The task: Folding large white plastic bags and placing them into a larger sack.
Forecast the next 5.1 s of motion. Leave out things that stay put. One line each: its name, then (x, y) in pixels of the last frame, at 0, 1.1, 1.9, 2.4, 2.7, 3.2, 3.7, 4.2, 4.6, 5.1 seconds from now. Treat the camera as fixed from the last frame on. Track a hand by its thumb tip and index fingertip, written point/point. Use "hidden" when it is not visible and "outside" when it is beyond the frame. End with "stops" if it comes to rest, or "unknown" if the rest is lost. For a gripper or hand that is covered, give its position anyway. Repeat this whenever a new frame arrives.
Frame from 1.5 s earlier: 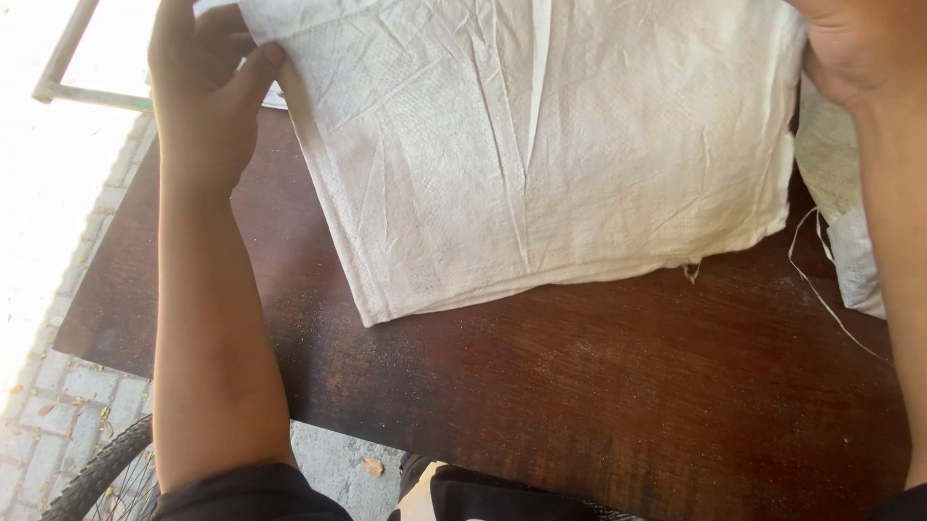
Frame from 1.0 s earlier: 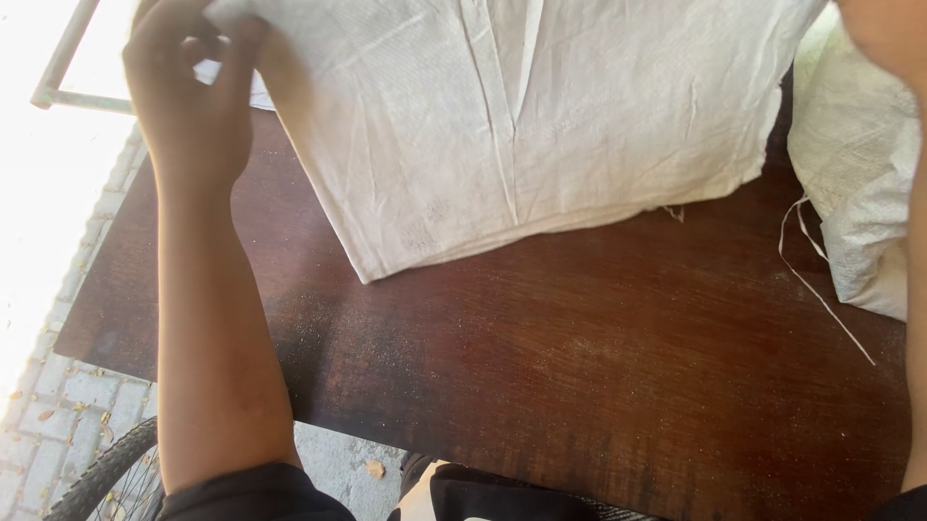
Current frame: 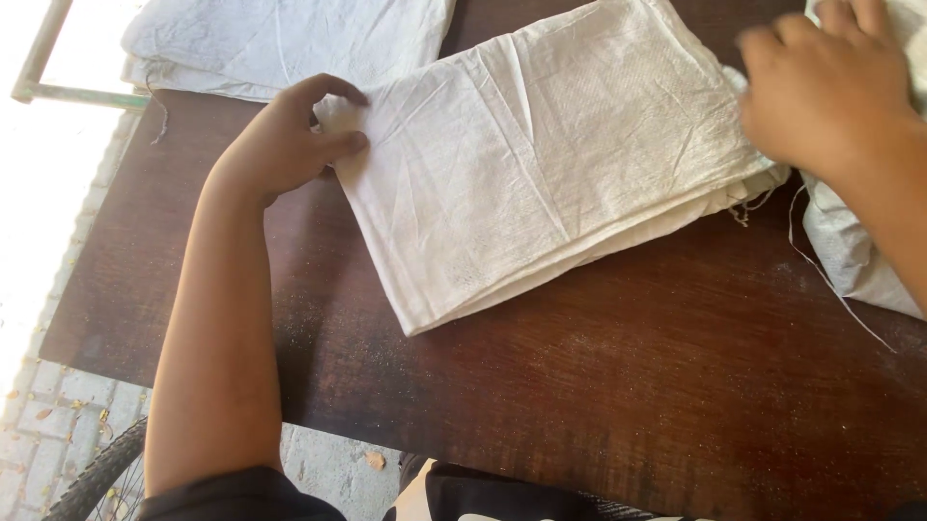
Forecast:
white woven plastic bag: (550, 166) (605, 95) (687, 129) (691, 142) (680, 153) (698, 149) (708, 147) (693, 166) stops
large white woven sack: (876, 188) outside stops
left hand: (361, 140)/(358, 111) (478, 202)/(462, 181) (542, 285)/(560, 242) (535, 272)/(548, 256) (527, 277)/(536, 265) (543, 225)/(536, 214) (599, 275)/(625, 218) (607, 252)/(621, 220) (607, 259)/(617, 240) (564, 278)/(577, 241)
right hand: (758, 79)/(760, 38) (591, 327)/(580, 216) (750, 315)/(705, 264) (778, 303)/(760, 279) (770, 315)/(762, 294) (796, 280)/(790, 247) (801, 280)/(783, 258) (735, 289)/(739, 252) (744, 290)/(719, 260) (763, 332)/(749, 276)

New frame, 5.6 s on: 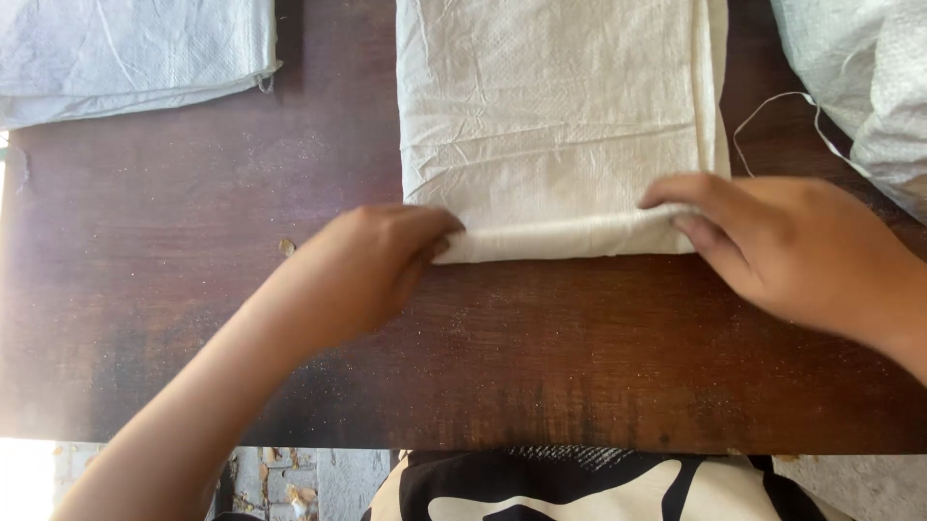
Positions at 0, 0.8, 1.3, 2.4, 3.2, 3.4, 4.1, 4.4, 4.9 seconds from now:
white woven plastic bag: (562, 116) (560, 106) (562, 119) (574, 129) (583, 160) (578, 166) (574, 139) stops
left hand: (435, 249)/(459, 238) (416, 259)/(460, 214) (440, 246)/(465, 230) (447, 281)/(491, 227) (458, 322)/(489, 269) (452, 334)/(488, 282) (461, 244)/(491, 213) (488, 300)/(526, 232) (457, 282)/(492, 226)
right hand: (689, 247)/(650, 212) (670, 224)/(621, 177) (685, 250)/(627, 224) (647, 293)/(600, 222) (694, 296)/(670, 264) (702, 303)/(673, 273) (614, 322)/(594, 217) (611, 321)/(591, 218) (655, 283)/(611, 220)

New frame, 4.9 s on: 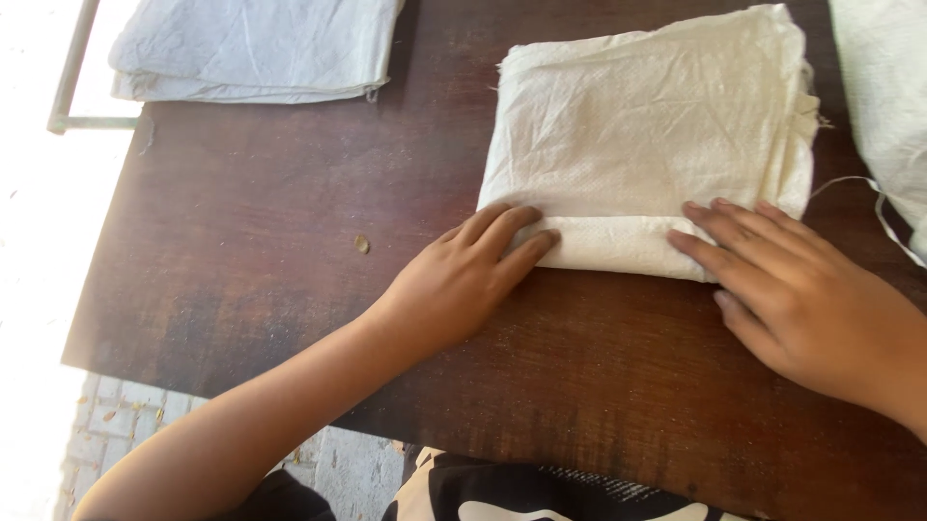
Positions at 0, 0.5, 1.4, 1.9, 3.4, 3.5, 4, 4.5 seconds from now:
white woven plastic bag: (649, 152) (641, 221) (649, 197) (642, 188) (639, 238) (631, 233) (636, 217) (640, 251)
left hand: (512, 274)/(554, 225) (493, 315)/(528, 283) (522, 255)/(532, 199) (537, 295)/(553, 218) (508, 247)/(512, 238) (510, 237)/(517, 221) (518, 276)/(541, 214) (494, 292)/(536, 262)
right hand: (710, 302)/(674, 234) (716, 354)/(673, 312) (652, 352)/(648, 233) (677, 323)/(660, 225) (783, 286)/(764, 252) (759, 306)/(733, 240) (712, 314)/(699, 225) (732, 349)/(695, 268)

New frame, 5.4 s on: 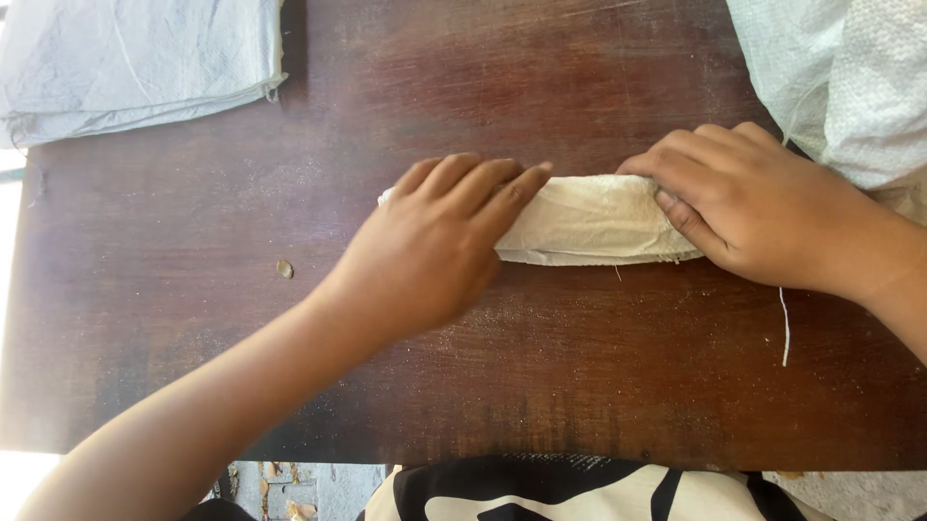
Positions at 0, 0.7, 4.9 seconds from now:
white woven plastic bag: (572, 220) (573, 178) hidden
left hand: (492, 236)/(527, 168) (515, 202)/(523, 141) unknown
right hand: (651, 207)/(627, 167) (641, 146)/(628, 127) unknown

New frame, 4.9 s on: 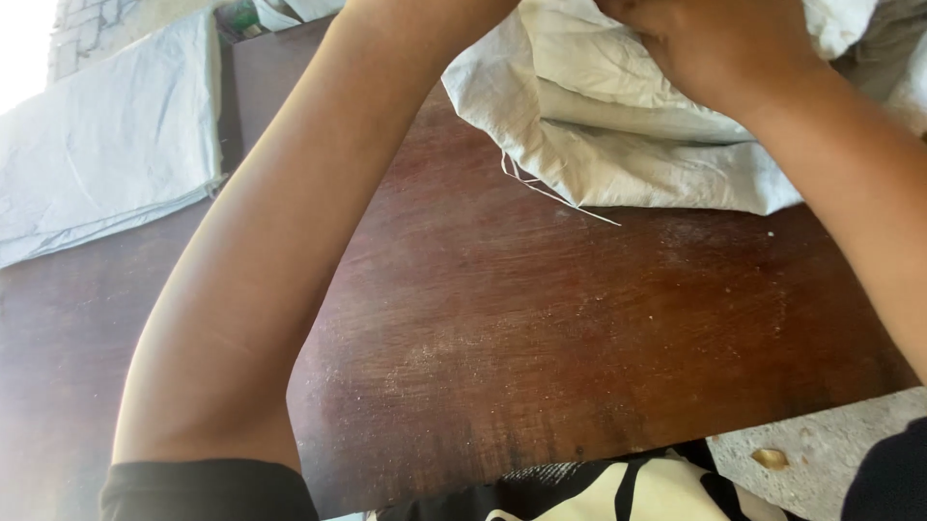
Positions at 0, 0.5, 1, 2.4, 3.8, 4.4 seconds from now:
white woven bag with handwriting: (104, 145) (104, 145) (104, 145) (104, 145) (161, 172) (178, 166)
large white woven sack: hidden (692, 130) (678, 117) (516, 119) (516, 119) (504, 65)

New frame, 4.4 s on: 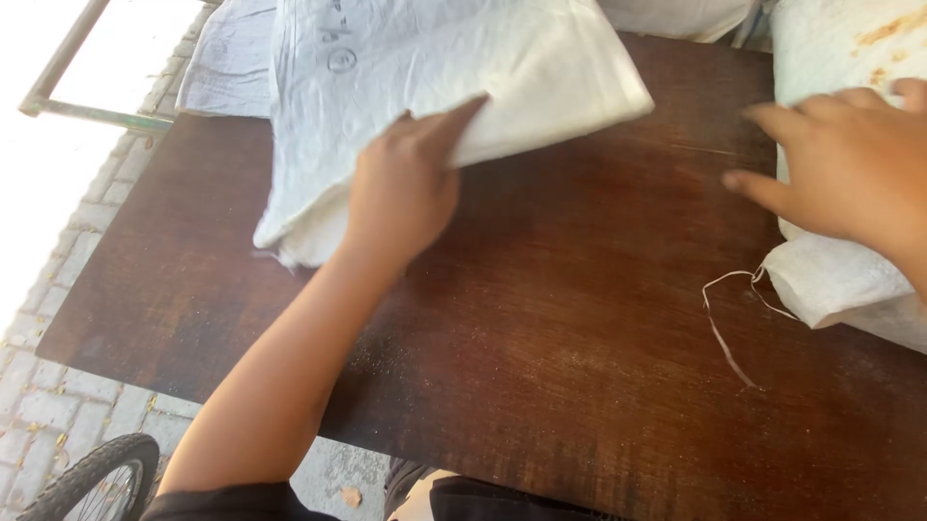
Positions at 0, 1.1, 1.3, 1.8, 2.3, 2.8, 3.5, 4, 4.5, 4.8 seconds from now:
white woven bag with handwriting: (435, 72) (583, 177) (585, 180) (572, 170) (565, 106) (593, 105) (609, 138) (607, 154) (609, 255) (616, 256)
large white woven sack: (855, 130) (898, 216) stops
left hand: (443, 161)/(481, 92) (547, 377)/(603, 320) (552, 382)/(598, 323) (523, 275)/(540, 269) (274, 87)/(243, 20) (440, 121)/(418, 113) (437, 167)/(437, 101) (432, 183)/(452, 132) (434, 151)/(423, 116) (466, 170)/(437, 107)
right hand: (735, 184)/(761, 119) (756, 149)/(791, 116) (742, 153)/(779, 119) (758, 200)/(733, 174) (750, 136)/(743, 144) (783, 101)/(786, 88) (775, 247)/(773, 200) (766, 256)/(751, 218) (717, 477)/(674, 397) (671, 467)/(639, 413)

